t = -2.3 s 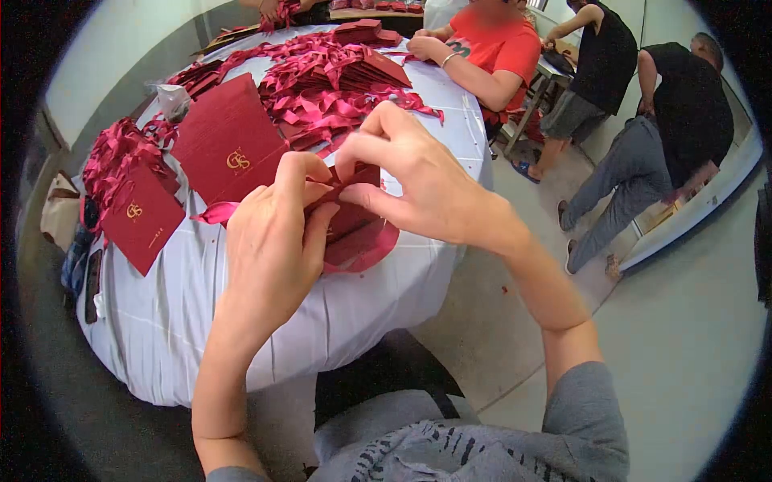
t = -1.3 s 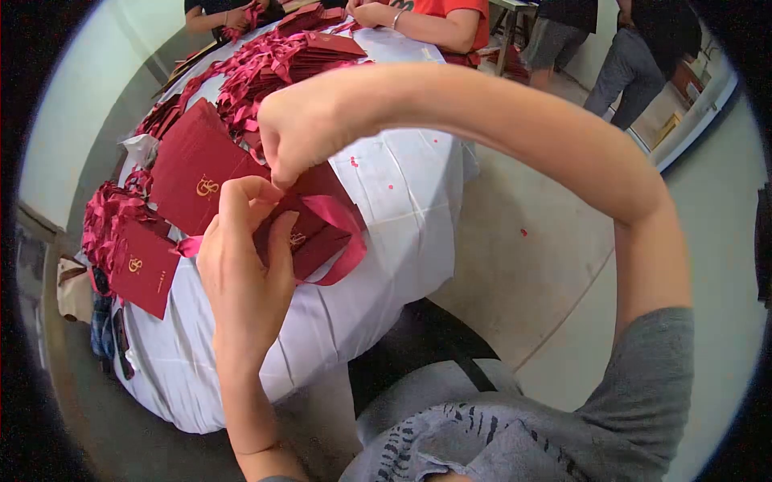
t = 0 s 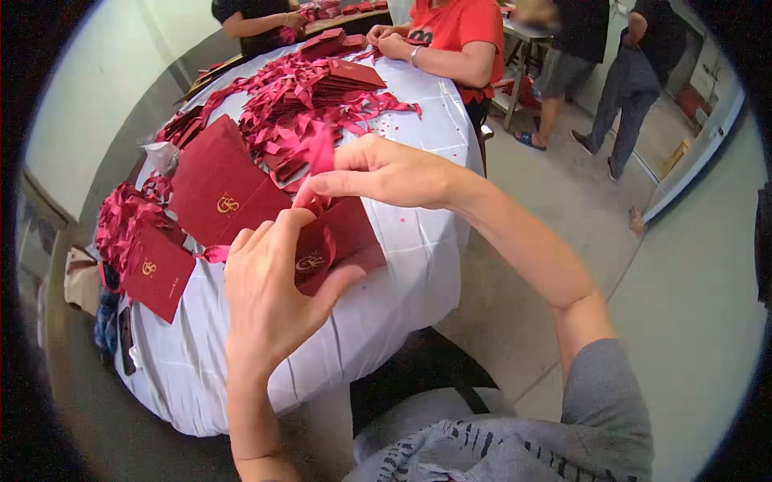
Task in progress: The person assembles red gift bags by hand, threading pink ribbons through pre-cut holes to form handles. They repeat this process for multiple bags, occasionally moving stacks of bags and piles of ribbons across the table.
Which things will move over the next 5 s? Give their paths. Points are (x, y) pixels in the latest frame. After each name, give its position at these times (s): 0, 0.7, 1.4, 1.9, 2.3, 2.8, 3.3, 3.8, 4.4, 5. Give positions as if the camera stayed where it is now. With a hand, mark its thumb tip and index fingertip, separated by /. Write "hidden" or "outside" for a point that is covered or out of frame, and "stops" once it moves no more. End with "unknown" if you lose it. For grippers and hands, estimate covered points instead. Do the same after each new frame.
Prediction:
red gift bag with gold logo: (335, 243) (321, 251) (262, 273) (283, 274) (289, 292) (300, 303) (321, 295) (311, 295) (312, 275) (298, 297)
pink satin ribbon: (323, 229) (337, 178) (301, 220) (290, 237) (288, 245) (285, 254) (291, 256) (281, 259) (263, 242) (270, 253)
left hand: (353, 262)/(314, 223) (310, 233)/(296, 235) (211, 241)/(200, 231) (222, 248)/(238, 227) (229, 222)/(239, 231) (231, 235)/(243, 245) (243, 244)/(258, 253) (222, 243)/(249, 243) (254, 285)/(259, 266) (244, 291)/(256, 279)
right hand: (313, 191)/(304, 204) (320, 194)/(310, 197) (297, 157)/(295, 167) (288, 170)/(285, 181) (284, 191)/(287, 198) (286, 204)/(294, 211) (318, 197)/(307, 210) (315, 248)/(303, 242) (284, 345)/(262, 291) (320, 274)/(325, 232)

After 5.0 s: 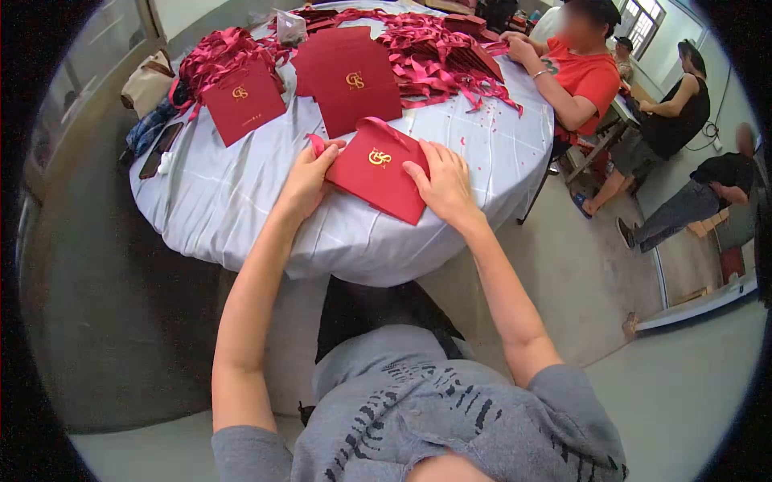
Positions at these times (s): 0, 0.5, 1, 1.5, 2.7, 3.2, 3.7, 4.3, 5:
red gift bag with gold logo: (380, 170) (386, 169) (378, 185) (384, 190) (403, 115) (390, 122) (376, 122) (350, 108) (356, 104)
pink satin ribbon: (380, 127) (389, 123) (397, 144) (389, 148) (442, 70) (429, 70) (424, 73) (366, 58) (379, 54)
pink satin ribbon: hidden hidden hidden hidden hidden hidden hidden (409, 106) (455, 108)
left hand: (335, 143)/(347, 143) (328, 150)/(323, 146) (318, 129)/(306, 107) (357, 170)/(356, 146) (362, 104)/(369, 89) (351, 120)/(343, 104) (319, 124)/(332, 112) (306, 95)/(306, 93) (314, 97)/(317, 88)
right hand: (405, 165)/(424, 141) (410, 167)/(434, 143) (435, 172)/(438, 152) (400, 145)/(381, 137) (427, 71)/(426, 86) (404, 82)/(411, 78) (398, 88)/(406, 80) (412, 113)/(413, 106) (431, 144)/(441, 136)

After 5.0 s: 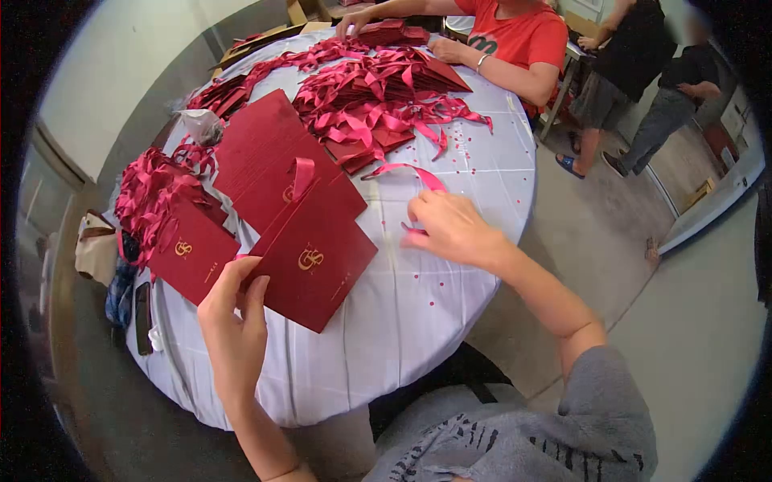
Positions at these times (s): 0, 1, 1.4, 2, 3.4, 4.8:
red gift bag with gold logo: (311, 263) (307, 268) (307, 285) (305, 287) (321, 288) (333, 267)
pink satin ribbon: (303, 175) (300, 186) (289, 202) (289, 200) (264, 256) hidden
pink satin ribbon: (422, 176) (322, 252) (315, 253) (316, 261) (348, 299) (351, 289)
left hand: (259, 280)/(256, 266) (268, 265)/(275, 248) (268, 264)/(276, 247) (274, 266)/(281, 252) (293, 282)/(268, 264) (298, 285)/(285, 261)
right hand: (412, 235)/(420, 219) (310, 257)/(311, 249) (302, 254)/(308, 249) (300, 263)/(308, 255) (294, 258)/(314, 253) (232, 236)/(242, 228)

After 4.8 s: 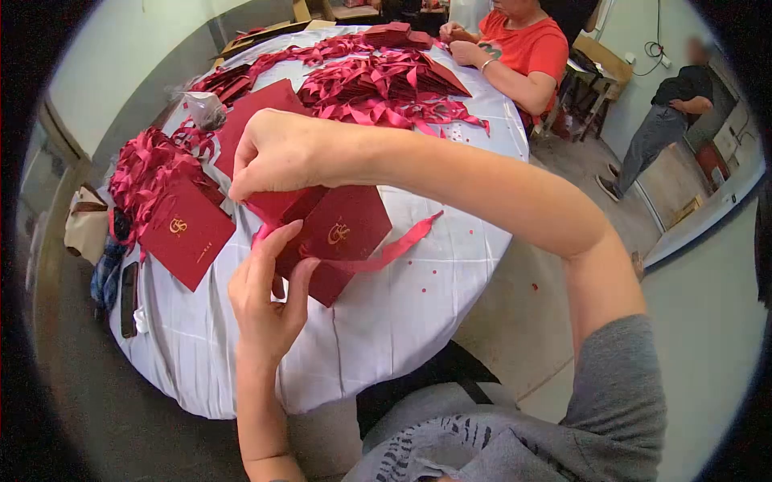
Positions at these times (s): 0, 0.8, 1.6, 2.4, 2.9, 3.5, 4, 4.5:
red gift bag with gold logo: (341, 239) (335, 246) (330, 233) (345, 231) (363, 232) (365, 242) (363, 245) (383, 235)
pink satin ribbon: hidden hidden (344, 161) (344, 157) (354, 156) (362, 161) (357, 164) (373, 160)
pink satin ribbon: (356, 264) (330, 249) (320, 257) (393, 226) (410, 237) (359, 262) (352, 261) (400, 271)
left hand: (303, 256)/(295, 229) (297, 254)/(294, 223) (299, 248)/(291, 237) (313, 222)/(311, 205) (347, 194)/(337, 181) (354, 203)/(358, 193) (351, 206)/(357, 199) (365, 214)/(366, 193)
right hand: (241, 202)/(251, 197) (199, 176)/(210, 180) (331, 262)/(335, 246) (482, 229)/(480, 219) (539, 202)/(509, 198) (399, 199)/(393, 218) (379, 216)/(385, 224) (392, 216)/(404, 220)

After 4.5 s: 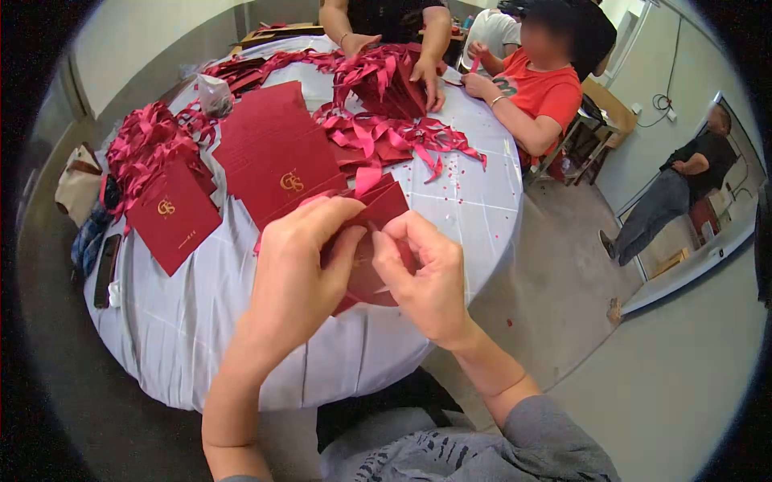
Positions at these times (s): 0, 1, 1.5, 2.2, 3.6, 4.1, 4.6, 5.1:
red gift bag with gold logo: (365, 255) (367, 245) (373, 248) (394, 250) (394, 249) (386, 252) (342, 271) (316, 305)
pink satin ribbon: (367, 180) (362, 180) (270, 232) (277, 230) (284, 217) (284, 214) (273, 227) (234, 245)
pink satin ribbon: (376, 293) (379, 283) (385, 280) (391, 268) (391, 206) (383, 197) (336, 237) (309, 270)
left hand: (351, 231)/(355, 211) (356, 233)/(366, 205) (355, 231)/(360, 197) (370, 242)/(373, 225) (378, 230)/(371, 227) (381, 231)/(369, 226) (253, 249)/(255, 267) (265, 247)/(282, 253)
right hand: (377, 237)/(388, 244) (367, 222)/(370, 217) (379, 201)/(380, 191) (369, 184)/(371, 190) (417, 182)/(429, 219) (376, 181)/(368, 195) (364, 176)/(355, 190) (329, 221)/(332, 224)

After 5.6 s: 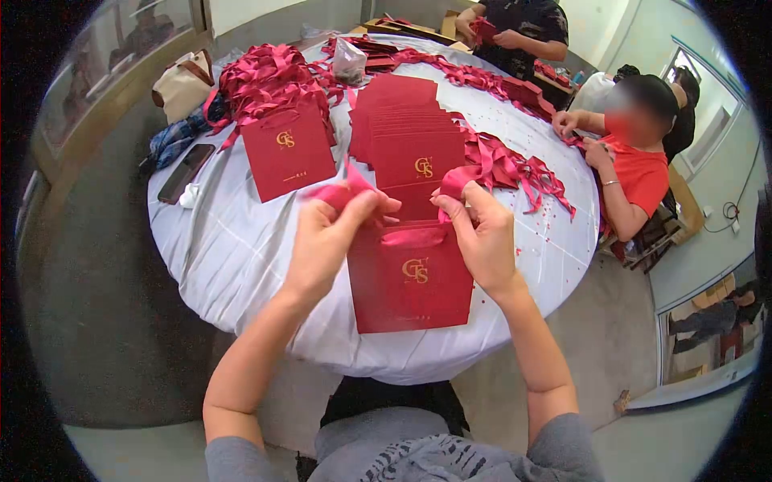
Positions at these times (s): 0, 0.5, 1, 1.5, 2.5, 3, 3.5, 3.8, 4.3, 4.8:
red gift bag with gold logo: (410, 277) (418, 299) (435, 323) (440, 329) (435, 328) (432, 328) (435, 323) (444, 323) (456, 335) hidden
pink satin ribbon: (330, 195) (365, 210) (385, 251) (385, 251) (385, 251) (376, 252) (382, 255) stops
pink satin ribbon: (413, 237) (427, 255) (433, 283) (431, 287) (420, 292) (415, 290) (429, 286) (426, 287) (429, 285) (433, 286)
left hand: (371, 196)/(390, 204) (340, 207)/(319, 168) (450, 367)/(463, 311) (451, 368)/(461, 319) unknown
right hand: (445, 200)/(451, 200) (457, 230)/(462, 204) (473, 266)/(474, 255) (451, 291)/(454, 285) (407, 262)/(421, 259) (375, 248)/(382, 242) (479, 228)/(480, 229) (462, 268)/(474, 268) (452, 272)/(464, 270) (455, 267)/(467, 260)

